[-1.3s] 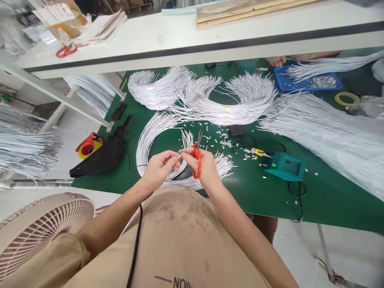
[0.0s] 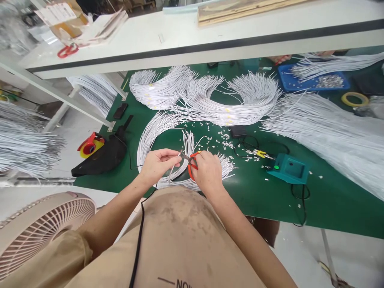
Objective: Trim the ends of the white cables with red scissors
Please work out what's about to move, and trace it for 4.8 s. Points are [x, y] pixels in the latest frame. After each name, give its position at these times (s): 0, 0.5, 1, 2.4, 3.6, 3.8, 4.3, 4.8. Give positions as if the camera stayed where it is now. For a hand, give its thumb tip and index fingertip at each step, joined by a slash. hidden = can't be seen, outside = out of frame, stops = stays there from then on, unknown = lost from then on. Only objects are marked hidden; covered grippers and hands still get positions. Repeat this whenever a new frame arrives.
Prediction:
red scissors: [191, 162] [191, 162] [191, 161] [221, 211] [194, 198] [192, 199] [195, 191] [199, 179]
small bunch of white cables: hidden hidden hidden hidden [198, 171] [197, 170] [182, 159] [174, 149]
left hand: [182, 158]/[180, 155] [181, 158]/[179, 155] [181, 154]/[181, 154] [198, 184]/[198, 178] [196, 188]/[193, 187] [195, 187]/[193, 187] [188, 171]/[191, 171] [181, 154]/[185, 157]
right hand: [194, 160]/[194, 162] [193, 160]/[196, 165] [193, 159]/[195, 162] [221, 210]/[222, 216] [194, 199]/[196, 199] [192, 199]/[193, 199] [198, 193]/[198, 195] [204, 182]/[203, 180]

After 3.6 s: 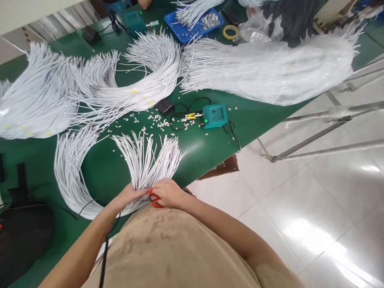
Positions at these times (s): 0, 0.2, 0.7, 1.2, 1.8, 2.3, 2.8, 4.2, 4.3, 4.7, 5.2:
red scissors: [153, 197] [151, 199] [155, 187] [153, 173] [158, 171] [107, 149] [78, 185] [118, 188] [121, 185] [117, 181] [95, 174]
small bunch of white cables: [142, 170] [139, 171] [103, 177] [73, 179] [97, 168] [83, 179] [39, 220] [65, 217] [67, 213] [61, 206] [54, 206]
left hand: [147, 188]/[148, 186] [143, 189]/[146, 189] [120, 184]/[129, 178] [92, 176]/[104, 174] [108, 163]/[109, 159] [104, 173]/[96, 176] [62, 203]/[53, 210] [87, 203]/[83, 201] [92, 200]/[88, 199] [84, 192]/[82, 195] [79, 192]/[71, 195]
right hand: [153, 197]/[157, 195] [150, 200]/[153, 197] [159, 186]/[161, 187] [159, 172]/[158, 171] [161, 170]/[162, 171] [79, 155]/[88, 153] [54, 193]/[66, 191] [112, 191]/[130, 186] [114, 190]/[132, 185] [110, 185]/[127, 183] [71, 184]/[77, 183]

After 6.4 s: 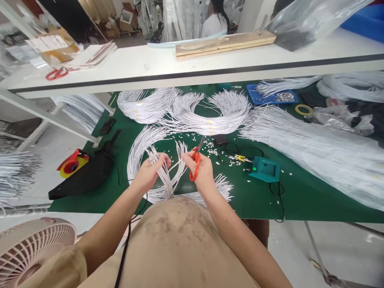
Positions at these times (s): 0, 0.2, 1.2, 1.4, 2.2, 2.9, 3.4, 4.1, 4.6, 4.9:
red scissors: [196, 158] [191, 161] [185, 170] [185, 171] [186, 171] [192, 164] [199, 159] [186, 165] [187, 163] [191, 161]
left hand: [166, 157]/[169, 157] [167, 161]/[167, 163] [176, 167]/[165, 166] [175, 167]/[165, 166] [175, 166]/[166, 166] [177, 167]/[168, 165] [178, 167]/[175, 165] [179, 170]/[176, 159] [175, 167]/[164, 168] [175, 166]/[164, 168]
right hand: [183, 155]/[183, 160] [178, 158]/[180, 163] [185, 170]/[188, 174] [184, 171]/[188, 177] [185, 171]/[189, 176] [179, 163]/[176, 163] [193, 154]/[192, 154] [180, 162]/[177, 162] [179, 161]/[176, 163] [177, 159]/[175, 162]

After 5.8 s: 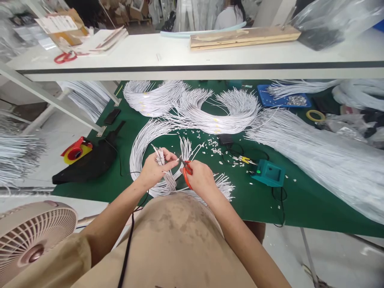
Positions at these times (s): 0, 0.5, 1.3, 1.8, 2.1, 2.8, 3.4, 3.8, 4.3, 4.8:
red scissors: [186, 168] [185, 170] [192, 160] [191, 160] [196, 161] [195, 156] [187, 154] [189, 157] [191, 150] [185, 159]
small bunch of white cables: [163, 162] [162, 162] [161, 162] [165, 164] [164, 162] [166, 164] [165, 163] [159, 160] [159, 163] [154, 164]
left hand: [177, 162]/[168, 161] [177, 163]/[167, 162] [176, 161]/[167, 160] [179, 162]/[170, 163] [176, 160]/[168, 161] [178, 160]/[180, 157] [177, 163]/[173, 153] [172, 157]/[173, 149] [172, 161]/[172, 154] [168, 160]/[170, 154]
right hand: [185, 169]/[187, 173] [181, 169]/[185, 172] [181, 157]/[179, 156] [180, 156]/[178, 157] [185, 157]/[181, 154] [191, 149]/[186, 144] [179, 152]/[175, 151] [178, 156]/[178, 156] [180, 144]/[179, 152] [174, 158]/[175, 158]

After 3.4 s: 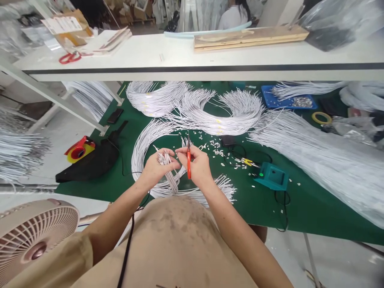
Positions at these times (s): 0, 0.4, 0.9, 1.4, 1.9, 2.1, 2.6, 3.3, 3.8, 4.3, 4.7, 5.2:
red scissors: [189, 157] [191, 160] [193, 153] [187, 162] [186, 166] [186, 166] [185, 168] [190, 161] [193, 160] [183, 157] [190, 159] [188, 163]
small bunch of white cables: [167, 165] [160, 162] [160, 165] [155, 167] [156, 165] [156, 164] [156, 165] [159, 166] [161, 165] [164, 165] [160, 164] [158, 166]
left hand: [179, 165]/[174, 155] [173, 159]/[175, 151] [174, 164]/[173, 156] [169, 162]/[172, 156] [172, 162]/[172, 161] [172, 163]/[171, 161] [170, 161]/[163, 160] [174, 162]/[168, 163] [176, 161]/[167, 161] [178, 165]/[178, 158] [174, 160]/[174, 153] [174, 162]/[176, 158]
right hand: [181, 155]/[176, 153] [180, 159]/[179, 158] [182, 147]/[181, 154] [175, 160]/[176, 160] [183, 167]/[188, 171] [183, 168]/[188, 171] [182, 168]/[187, 173] [176, 158]/[174, 159] [181, 156]/[180, 157] [178, 154]/[174, 154] [180, 155]/[178, 156] [181, 162]/[183, 163]

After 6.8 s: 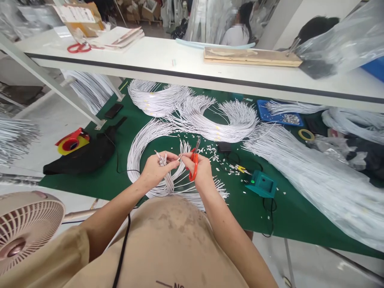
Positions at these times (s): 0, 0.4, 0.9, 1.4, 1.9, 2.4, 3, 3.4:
left hand: [179, 163]/[178, 159] [179, 162]/[178, 160] [179, 160]/[180, 163] [180, 160]/[180, 162] [179, 161]/[180, 163] [180, 161]/[179, 160] [182, 161]/[183, 163] [183, 164]/[185, 163]
right hand: [183, 157]/[180, 155] [182, 156]/[180, 157] [182, 157]/[180, 156] [182, 157]/[180, 156] [183, 158]/[180, 158] [183, 156]/[181, 155] [187, 156]/[184, 157] [192, 153]/[188, 148]

